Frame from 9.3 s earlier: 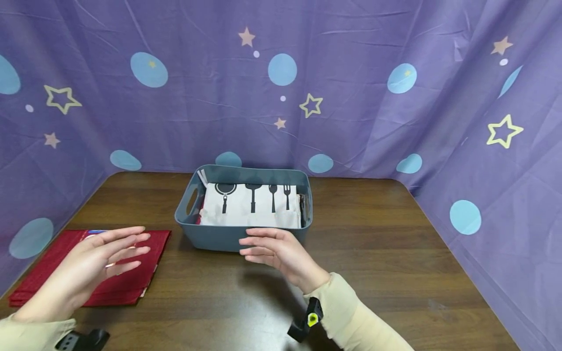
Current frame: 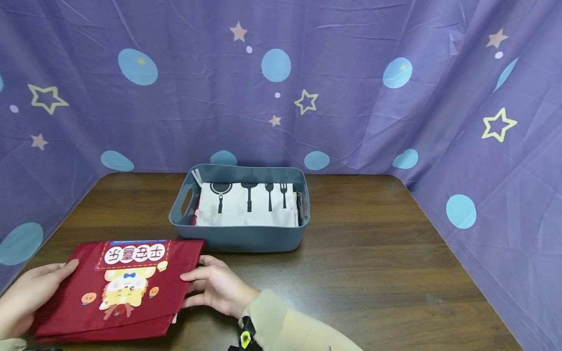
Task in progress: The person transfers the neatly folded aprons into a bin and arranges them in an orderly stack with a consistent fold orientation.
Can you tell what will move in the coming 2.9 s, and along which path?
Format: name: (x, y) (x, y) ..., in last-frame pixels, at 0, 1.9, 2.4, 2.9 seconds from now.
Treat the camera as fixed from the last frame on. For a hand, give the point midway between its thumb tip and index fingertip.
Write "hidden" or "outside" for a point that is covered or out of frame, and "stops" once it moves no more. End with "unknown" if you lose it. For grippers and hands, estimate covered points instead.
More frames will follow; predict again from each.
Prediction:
folded red apron with cartoon print: (120, 288) (135, 283) (137, 282) (143, 278)
right hand: (176, 267) (197, 264) (200, 261) (203, 258)

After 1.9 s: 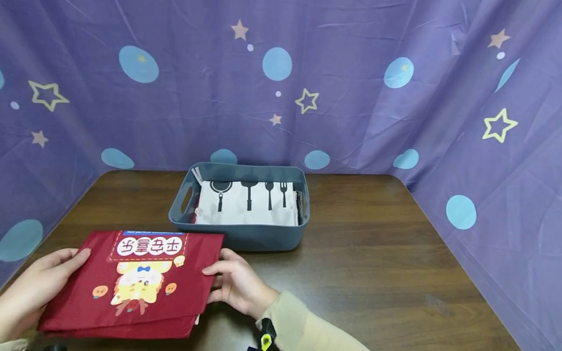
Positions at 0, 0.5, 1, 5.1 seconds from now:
folded red apron with cartoon print: (134, 281) (136, 279) (142, 275) (210, 223)
right hand: (197, 262) (199, 260) (203, 257) (269, 204)

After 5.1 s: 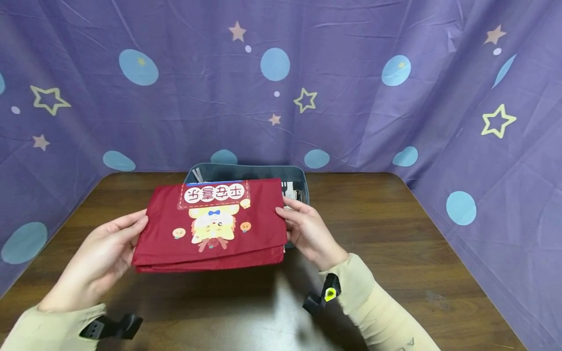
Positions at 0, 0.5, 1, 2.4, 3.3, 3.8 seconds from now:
folded red apron with cartoon print: (212, 222) (216, 218) (216, 217) (229, 208) (235, 193) (235, 187)
right hand: (271, 203) (272, 199) (270, 198) (284, 190) (287, 179) (286, 174)

